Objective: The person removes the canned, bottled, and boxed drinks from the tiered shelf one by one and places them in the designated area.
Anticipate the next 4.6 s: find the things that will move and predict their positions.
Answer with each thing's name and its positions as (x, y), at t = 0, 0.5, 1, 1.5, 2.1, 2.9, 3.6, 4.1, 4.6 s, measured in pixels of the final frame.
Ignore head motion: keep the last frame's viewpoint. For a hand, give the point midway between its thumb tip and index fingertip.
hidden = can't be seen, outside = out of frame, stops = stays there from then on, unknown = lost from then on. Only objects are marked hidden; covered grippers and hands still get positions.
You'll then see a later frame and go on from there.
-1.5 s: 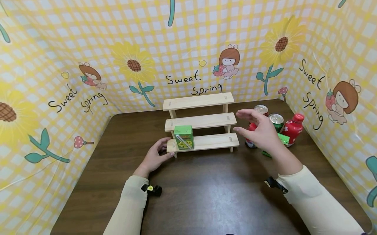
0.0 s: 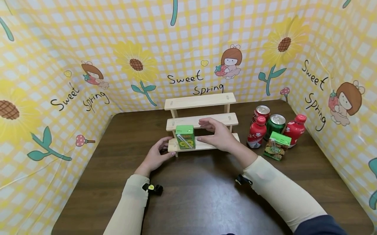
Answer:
green juice box with straw: (186, 137) (186, 137) (186, 137) (186, 137) (189, 136) (204, 131) (224, 132) (242, 138) (257, 145)
right hand: (192, 129) (183, 130) (179, 132) (178, 134) (181, 134) (196, 128) (216, 129) (234, 135) (250, 141)

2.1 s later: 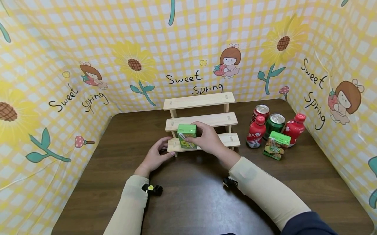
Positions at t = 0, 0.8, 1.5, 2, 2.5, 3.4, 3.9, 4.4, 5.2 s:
green juice box with straw: (188, 136) (203, 131) (224, 132) (241, 138) (257, 144) (266, 150) (263, 153) (260, 154) (260, 154)
right hand: (180, 134) (195, 128) (215, 128) (234, 135) (250, 140) (259, 146) (256, 149) (253, 151) (252, 151)

